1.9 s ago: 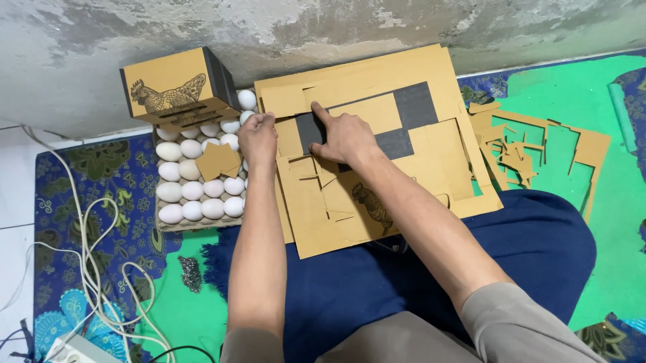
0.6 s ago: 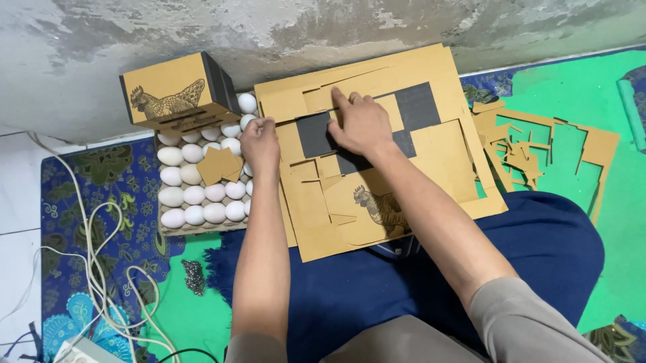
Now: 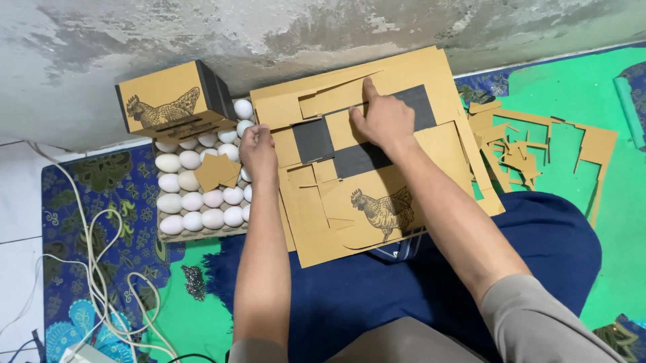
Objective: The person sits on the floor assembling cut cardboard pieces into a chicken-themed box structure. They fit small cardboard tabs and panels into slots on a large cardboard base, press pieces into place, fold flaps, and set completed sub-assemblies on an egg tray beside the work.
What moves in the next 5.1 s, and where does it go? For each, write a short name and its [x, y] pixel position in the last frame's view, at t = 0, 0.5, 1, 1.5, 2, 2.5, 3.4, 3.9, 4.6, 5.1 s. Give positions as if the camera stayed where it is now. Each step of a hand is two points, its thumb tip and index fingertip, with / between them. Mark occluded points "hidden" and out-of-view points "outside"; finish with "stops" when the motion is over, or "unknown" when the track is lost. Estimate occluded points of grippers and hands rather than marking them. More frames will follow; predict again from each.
cardboard offcut frame: [422, 65] [421, 67] [420, 67] [420, 68] [419, 68] [421, 68] [412, 74] [414, 72] stops
left hand: [262, 128]/[269, 129] [258, 125]/[263, 128] [258, 122]/[263, 122] [258, 119]/[262, 118] [258, 118]/[262, 119] [310, 102]/[289, 80] [376, 81]/[372, 81] stops
right hand: [354, 111]/[369, 83] [373, 107]/[390, 79] [372, 107]/[389, 80] [371, 108]/[388, 80] [370, 108]/[387, 81] [371, 108]/[387, 81] [370, 115]/[389, 84] [375, 119]/[393, 89] [379, 132]/[395, 104] [381, 131]/[382, 106]

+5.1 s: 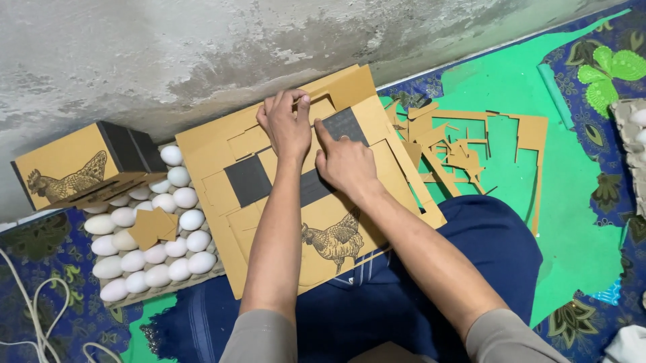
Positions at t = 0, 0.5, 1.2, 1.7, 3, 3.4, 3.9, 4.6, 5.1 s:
left hand: [307, 96]/[307, 98] [307, 97]/[308, 99] [323, 135]/[315, 118] [324, 144]/[316, 119] [335, 147]/[315, 121] [336, 145]/[315, 119] [365, 148]/[371, 127] [364, 150]/[372, 131] [348, 156]/[360, 136]
right hand: [322, 153]/[320, 124] [322, 154]/[318, 126] [365, 104]/[374, 93] [362, 93]/[367, 85] [378, 107]/[380, 104] [387, 120]/[389, 117] [393, 126]/[389, 119] [390, 129]/[388, 121] [396, 135]/[397, 132]

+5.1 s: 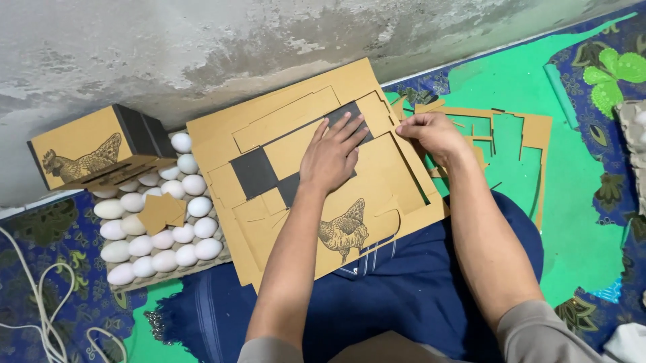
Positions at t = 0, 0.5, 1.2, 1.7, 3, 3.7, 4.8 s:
left hand: [355, 150]/[366, 131] [354, 149]/[367, 130] [354, 150]/[366, 129] [365, 163]/[352, 130] [340, 158]/[339, 140] [347, 163]/[343, 146] [348, 167]/[344, 146]
right hand: [401, 131]/[402, 129] [402, 132]/[401, 128] [408, 127]/[408, 124] [406, 124]/[406, 121] [397, 108]/[396, 114] [370, 148]/[381, 127] [373, 155]/[379, 132]

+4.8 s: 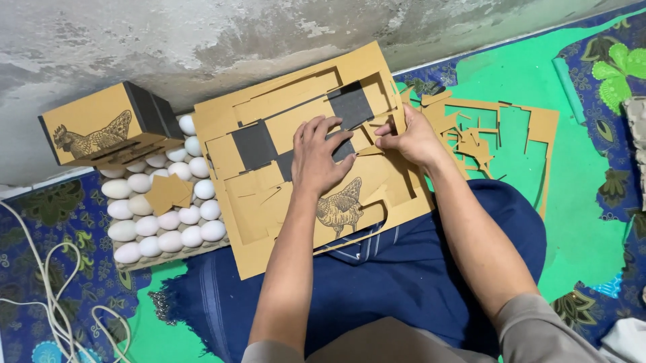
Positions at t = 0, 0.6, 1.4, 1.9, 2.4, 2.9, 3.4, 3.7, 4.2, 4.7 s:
chicken-printed cardboard box cutout: [318, 159] [318, 159] [318, 159] [318, 159] [318, 159] [318, 159] [318, 159] [318, 159] [318, 159] [305, 156]
cardboard offcut frame: [363, 61] [366, 64] [420, 101] [466, 110] [485, 113] [372, 158] [381, 140] [365, 179] stops
left hand: [353, 157]/[350, 136] [346, 164]/[344, 139] [323, 166]/[331, 150] [303, 200]/[275, 163] [305, 188]/[276, 158] [296, 187]/[267, 154] [295, 186]/[275, 156] [296, 185]/[271, 155] [274, 220]/[251, 178] [267, 217]/[242, 189]
right hand: [378, 145]/[385, 123] [385, 135]/[395, 116] [449, 78]/[471, 41] unknown

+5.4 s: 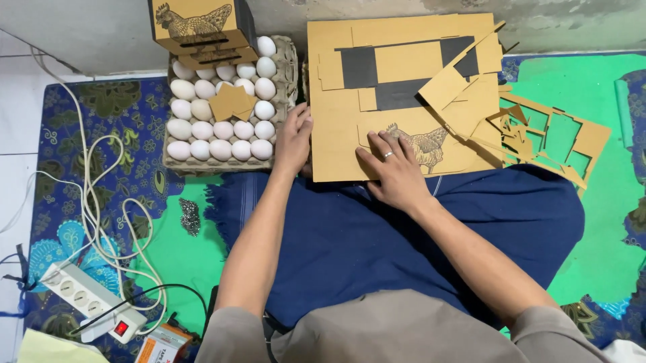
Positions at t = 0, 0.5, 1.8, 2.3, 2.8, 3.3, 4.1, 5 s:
chicken-printed cardboard box cutout: [410, 96] [415, 95] [415, 95] [415, 95] [415, 95] [411, 98] [388, 103] [389, 104]
cardboard offcut frame: [464, 106] [464, 106] [464, 106] [464, 106] [464, 106] [464, 106] [464, 106] [510, 82]
stack of flat cardboard sheets: [406, 99] [409, 99] [409, 99] [409, 99] [409, 99] [413, 100] [393, 102] [392, 102]
slotted cardboard divider strip: hidden [300, 141] [290, 135] [243, 99] [239, 110] stops
left hand: [309, 118]/[307, 103] [295, 156]/[297, 135] [274, 129]/[277, 127] [209, 109]/[205, 104] [214, 113]/[198, 106] [334, 106]/[317, 98] [303, 108]/[295, 103] [355, 113]/[343, 88]
right hand: [372, 183]/[359, 150] [377, 184]/[364, 148] [377, 183]/[365, 149] [377, 184]/[365, 150] [380, 181]/[362, 150] [377, 180]/[355, 156] [341, 175]/[331, 157] [499, 101]/[504, 82]

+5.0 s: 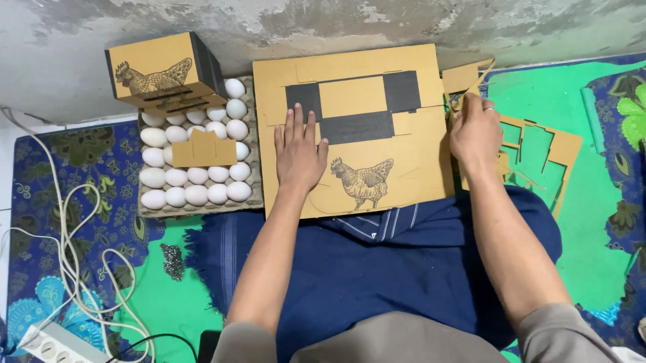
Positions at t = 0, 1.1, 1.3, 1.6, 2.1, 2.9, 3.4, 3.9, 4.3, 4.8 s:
left hand: [324, 141]/[310, 116] [319, 148]/[315, 141] [312, 145]/[309, 137] [308, 146]/[304, 136] [301, 152]/[281, 138] [321, 174]/[307, 158] [339, 202]/[325, 185] [335, 220]/[333, 192] [333, 208]/[328, 197] [320, 193]/[333, 187]
right hand: [465, 116]/[467, 97] [391, 152]/[406, 123] [397, 144]/[410, 123] [398, 141]/[412, 119] [399, 148]/[414, 123] [368, 179]/[370, 150] [364, 175]/[369, 152] [362, 176]/[367, 156] [347, 214]/[346, 192] [350, 197]/[348, 193]

